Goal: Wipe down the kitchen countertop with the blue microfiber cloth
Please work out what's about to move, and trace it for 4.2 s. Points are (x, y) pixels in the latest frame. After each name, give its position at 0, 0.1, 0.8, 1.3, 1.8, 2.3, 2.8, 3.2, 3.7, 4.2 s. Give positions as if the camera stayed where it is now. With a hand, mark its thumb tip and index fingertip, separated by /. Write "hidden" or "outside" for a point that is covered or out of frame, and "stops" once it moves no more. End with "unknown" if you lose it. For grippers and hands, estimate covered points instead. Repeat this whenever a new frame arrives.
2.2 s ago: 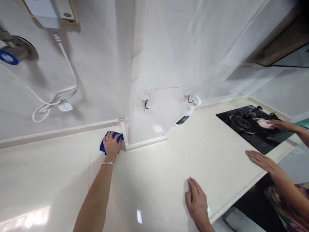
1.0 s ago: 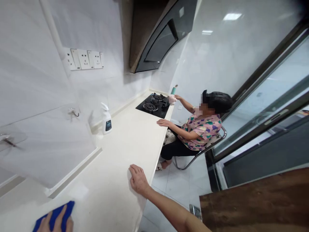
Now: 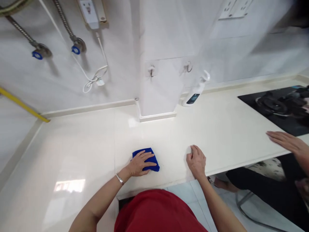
blue microfiber cloth: (146, 160) (141, 161) (59, 183) (79, 172) (141, 157) (166, 151) stops
left hand: (149, 170)/(156, 166) (144, 171)/(151, 165) (71, 177)/(67, 171) (90, 166)/(84, 161) (149, 165)/(153, 157) (174, 161)/(179, 156) (160, 132)/(169, 132) (108, 117)/(121, 121) (193, 207)/(168, 196) (193, 200)/(173, 186)

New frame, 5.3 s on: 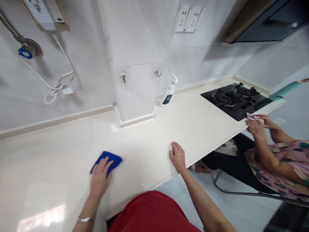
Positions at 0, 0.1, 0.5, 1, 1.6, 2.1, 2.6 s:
blue microfiber cloth: (106, 164) (76, 175) (33, 199) (100, 139) (156, 159) (110, 208) (69, 209)
left hand: (109, 171)/(110, 162) (84, 179)/(82, 170) (50, 181)/(34, 182) (111, 136)/(103, 131) (167, 163)/(164, 151) (121, 209)/(114, 196) (79, 200)/(70, 195)
right hand: (172, 151)/(171, 144) (172, 152)/(171, 145) (172, 152)/(171, 145) (172, 152)/(171, 143) (173, 154)/(170, 145) (172, 157)/(168, 148) (169, 159)/(166, 149)

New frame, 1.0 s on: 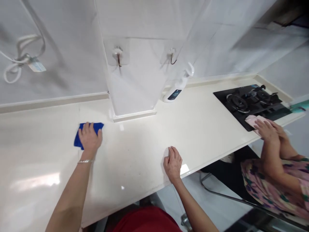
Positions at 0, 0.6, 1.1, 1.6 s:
blue microfiber cloth: (88, 134) (150, 164) (90, 215) (44, 212)
left hand: (101, 131)/(92, 124) (161, 171)/(160, 158) (102, 216)/(97, 202) (56, 204)/(45, 197)
right hand: (169, 157)/(169, 148) (169, 160)/(168, 149) (167, 163)/(165, 153) (164, 165)/(163, 154)

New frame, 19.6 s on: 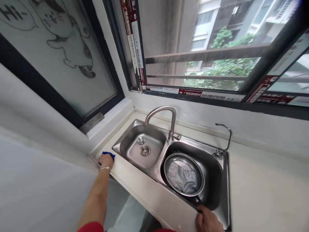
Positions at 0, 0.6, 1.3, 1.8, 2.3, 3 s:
blue microfiber cloth: (108, 157) (133, 180) (117, 163) (105, 153) (111, 156) (158, 199)
left hand: (111, 157)/(107, 158) (134, 179)/(131, 172) (116, 162)/(118, 160) (107, 152)/(106, 152) (114, 154)/(112, 153) (159, 196)/(159, 186)

